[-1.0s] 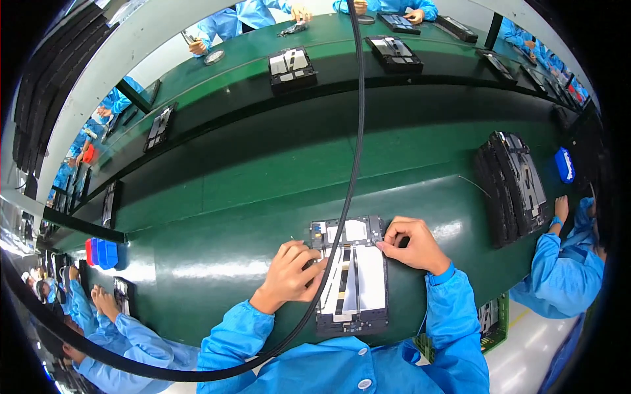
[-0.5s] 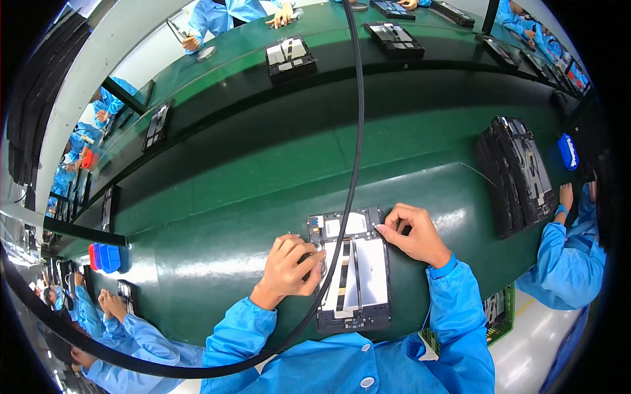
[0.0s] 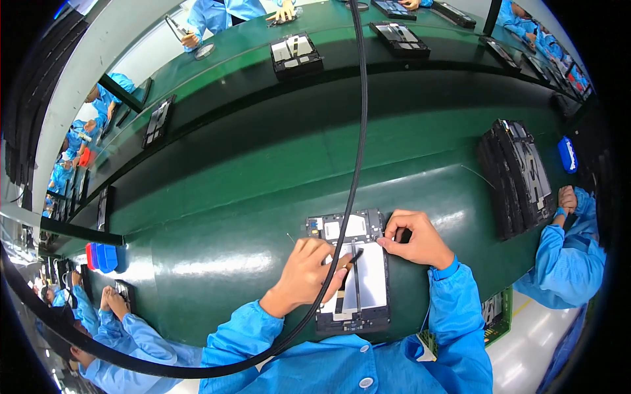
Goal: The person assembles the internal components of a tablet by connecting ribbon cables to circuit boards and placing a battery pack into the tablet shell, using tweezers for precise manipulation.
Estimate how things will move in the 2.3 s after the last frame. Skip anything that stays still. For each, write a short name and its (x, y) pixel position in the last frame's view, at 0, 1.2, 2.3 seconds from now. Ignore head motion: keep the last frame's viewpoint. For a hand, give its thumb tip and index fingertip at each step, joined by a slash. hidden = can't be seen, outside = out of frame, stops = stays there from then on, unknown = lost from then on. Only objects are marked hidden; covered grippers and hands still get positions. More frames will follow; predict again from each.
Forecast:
thin antenna cable: (330, 246) (313, 271) (313, 267)
left hand: (340, 273)/(348, 260) (363, 274)/(375, 255) (365, 266)/(372, 251)
right hand: (379, 243)/(390, 240) (380, 240)/(390, 238) (358, 230)/(363, 218)

